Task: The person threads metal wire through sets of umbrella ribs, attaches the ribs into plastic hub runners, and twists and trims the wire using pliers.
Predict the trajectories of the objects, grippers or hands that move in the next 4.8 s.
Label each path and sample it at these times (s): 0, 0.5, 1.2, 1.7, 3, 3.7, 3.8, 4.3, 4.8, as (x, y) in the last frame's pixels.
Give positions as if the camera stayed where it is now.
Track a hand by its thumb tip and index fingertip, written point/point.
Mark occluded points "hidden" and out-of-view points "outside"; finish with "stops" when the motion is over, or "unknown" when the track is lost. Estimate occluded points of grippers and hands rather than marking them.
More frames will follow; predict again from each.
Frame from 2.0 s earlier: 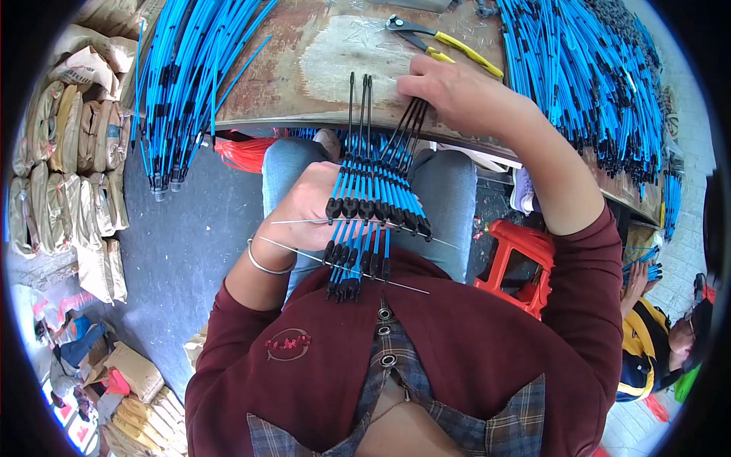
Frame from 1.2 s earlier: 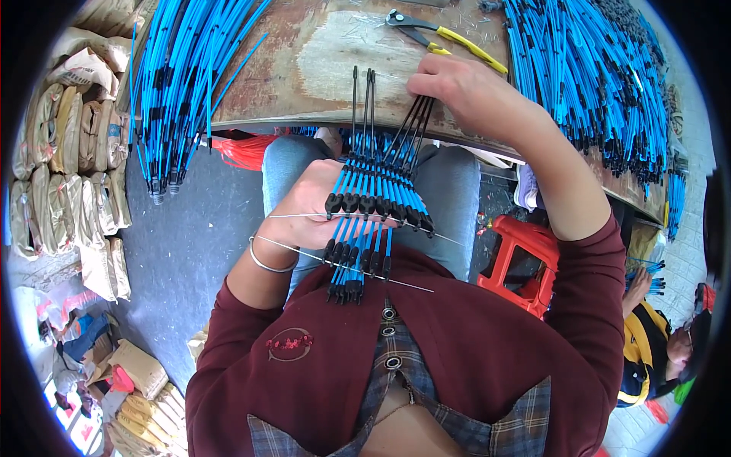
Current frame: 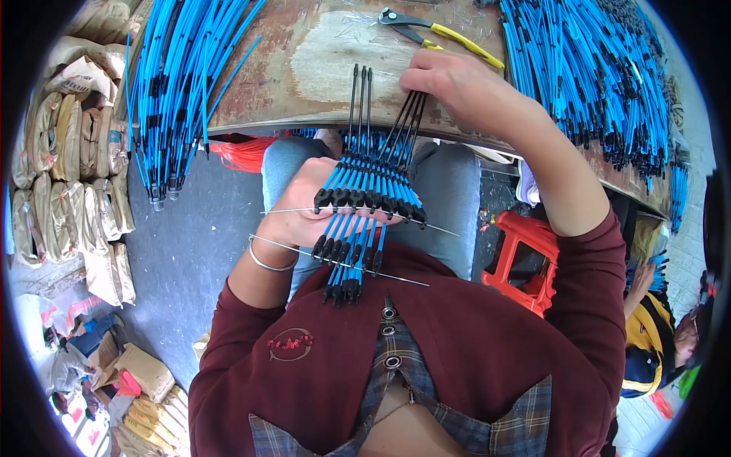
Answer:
left hand: (380, 227)/(395, 200) (369, 208)/(392, 200) (378, 215)/(388, 193) (370, 198)/(391, 192) (348, 192)/(380, 187) (378, 186)/(395, 180) (372, 188)/(393, 178) (352, 167)/(380, 175) (379, 215)/(387, 203)

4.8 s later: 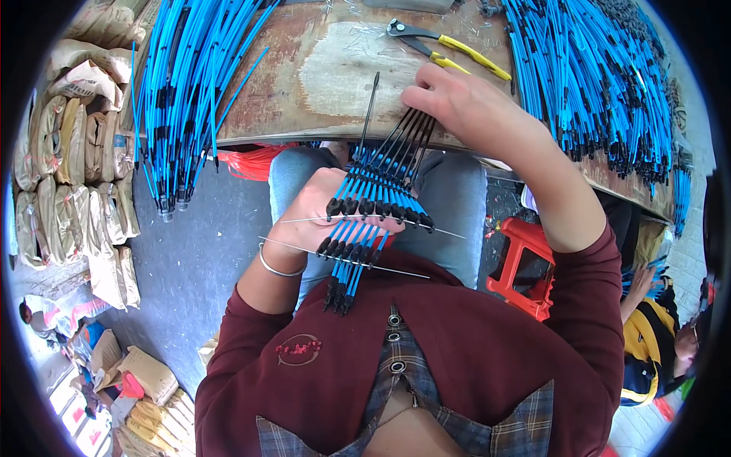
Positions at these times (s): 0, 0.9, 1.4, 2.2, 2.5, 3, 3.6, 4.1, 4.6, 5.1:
bundle of blue umbrella ribs threaded with wire: (378, 191) (378, 181) (367, 179) (363, 197) (400, 304) (400, 224) (410, 211) (408, 210) (407, 189) (409, 191)
left hand: (388, 230)/(396, 219) (367, 194)/(399, 188) (357, 196)/(390, 194) (361, 230)/(381, 220) (403, 340)/(425, 342) (419, 254)/(428, 247) (414, 236)/(422, 205) (399, 187)/(406, 172) (319, 27)/(313, 6) outside
right hand: (438, 107)/(421, 100) (424, 95)/(406, 90) (420, 93)/(402, 87) (410, 98)/(369, 96) (414, 204)/(384, 207) (421, 234)/(398, 223) (392, 213)/(436, 167) (385, 206)/(416, 182) (391, 186)/(415, 170) (393, 184)/(415, 171)

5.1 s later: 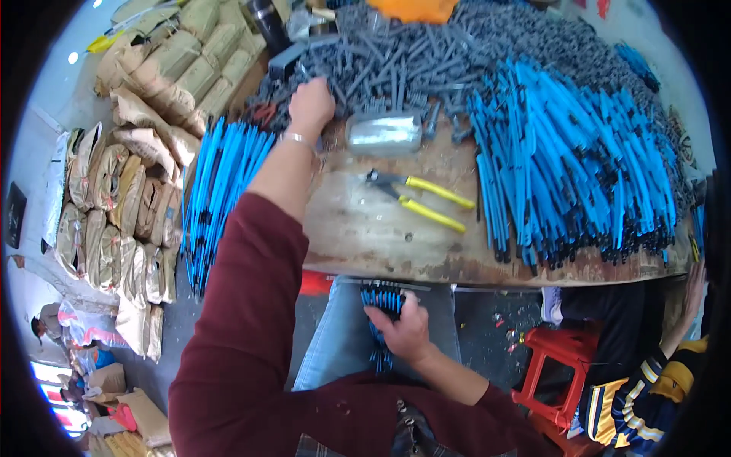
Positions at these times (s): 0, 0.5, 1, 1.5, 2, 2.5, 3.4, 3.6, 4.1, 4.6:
bundle of blue umbrella ribs threaded with wire: (382, 316) (372, 332) (364, 334) (362, 339) (361, 335) (359, 331) (356, 333) (356, 334) (352, 340) (347, 339)
gray plastic hub runner: hidden (304, 199) (300, 286) (318, 299) (320, 298) (317, 298) (317, 299) (319, 303) stops
left hand: (325, 95)/(323, 89) (304, 210)/(299, 189) (282, 288)/(296, 260) (298, 298)/(315, 272) (300, 299)/(318, 276) (322, 326)/(316, 280) (326, 319)/(310, 287) (323, 321)/(312, 286) (323, 327)/(317, 292) (321, 323)/(311, 293)
right hand: (367, 310)/(389, 299) (355, 328)/(379, 313) (353, 326)/(371, 310) (349, 332)/(366, 313) (350, 329)/(365, 310) (346, 328)/(364, 308) (342, 330)/(362, 311) (343, 331)/(360, 310) (348, 327)/(363, 306) (342, 328)/(361, 310)

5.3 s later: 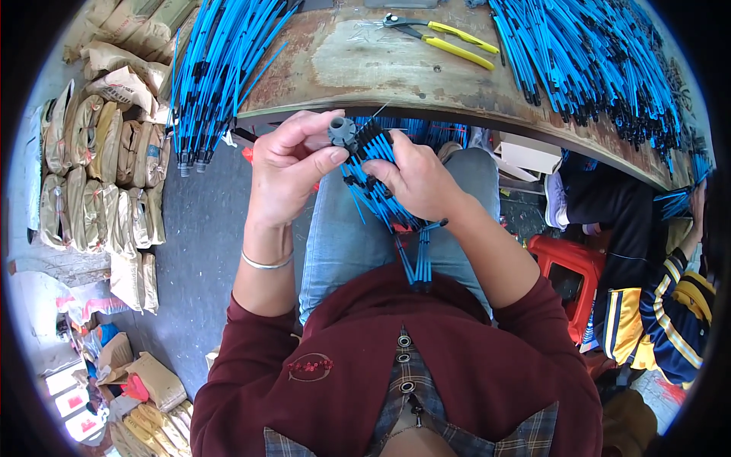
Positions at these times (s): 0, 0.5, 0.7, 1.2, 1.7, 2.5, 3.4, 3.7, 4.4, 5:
bundle of blue umbrella ribs threaded with wire: (377, 183) (374, 200) (372, 211) (390, 218) (396, 198) (366, 200) (358, 193) (359, 198) (357, 214) (364, 232)
gray plastic hub runner: (343, 133) (340, 159) (341, 174) (367, 185) (369, 135) (329, 147) (329, 137) (325, 145) (311, 160) (317, 198)
left hand: (342, 156)/(338, 115) (338, 179)/(342, 135) (338, 200)/(347, 154) (362, 210)/(376, 160) (371, 154)/(353, 132) (333, 166)/(323, 139) (334, 151)/(327, 130) (345, 154)/(335, 137) (339, 167)/(331, 146) (349, 211)/(342, 180)
right hand: (367, 166)/(381, 148) (367, 180)/(380, 170) (365, 194)/(377, 182) (381, 202)/(363, 194) (383, 168)/(381, 163) (366, 189)/(368, 168) (364, 177)/(374, 143) (358, 181)/(367, 147) (343, 185)/(355, 182) (359, 207)/(359, 196)

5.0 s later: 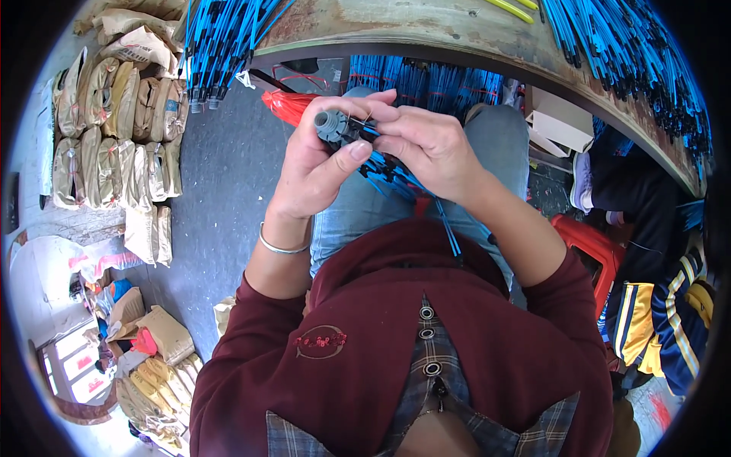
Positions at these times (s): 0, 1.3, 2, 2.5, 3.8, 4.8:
bundle of blue umbrella ribs threaded with wire: (384, 169) (380, 164) (383, 156) (388, 161) (414, 198) (413, 184)
gray plastic hub runner: (332, 126) (329, 127) (345, 112) (357, 109) (409, 142) (396, 120)
yellow-handled pliers: (507, 6) (507, 6) outside (476, 89) (485, 187) (480, 159)
left hand: (368, 142)/(362, 108) (366, 130)/(367, 118) (388, 117)/(390, 101) (413, 135)/(395, 101) (439, 205)/(449, 144) (440, 181)/(444, 129)
right hand: (380, 143)/(380, 132) (387, 140)/(385, 136) outside (489, 119)/(487, 55) (537, 256)/(480, 215) (526, 210)/(497, 158)

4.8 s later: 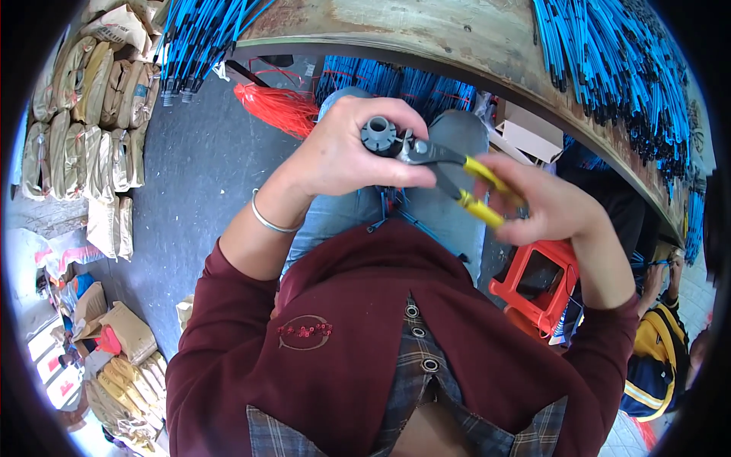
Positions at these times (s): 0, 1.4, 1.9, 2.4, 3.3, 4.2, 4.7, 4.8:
bundle of blue umbrella ribs threaded with wire: (392, 199) (390, 198) (388, 197) (388, 188) (384, 180) (388, 198) (390, 204) (393, 205)
gray plastic hub runner: (379, 134) (386, 138) (379, 138) (372, 128) (379, 115) (388, 139) (391, 143) (396, 146)
yellow-handled pliers: (461, 179) (455, 170) (459, 172) (453, 166) (469, 145) (449, 189) (464, 184) (477, 174)
left hand: (419, 198)/(427, 147) (430, 174)/(421, 148) (426, 174)/(413, 152) (424, 161)/(410, 137) (417, 165)/(411, 123) (417, 197)/(423, 149) (423, 204)/(429, 156) (425, 196)/(428, 149)
right hand: (499, 227)/(475, 175) (484, 205)/(464, 161) (508, 202)/(479, 154) (494, 196)/(470, 155) (496, 145)/(482, 139) (462, 248)/(444, 194) (493, 250)/(472, 191) (514, 191)/(512, 134)

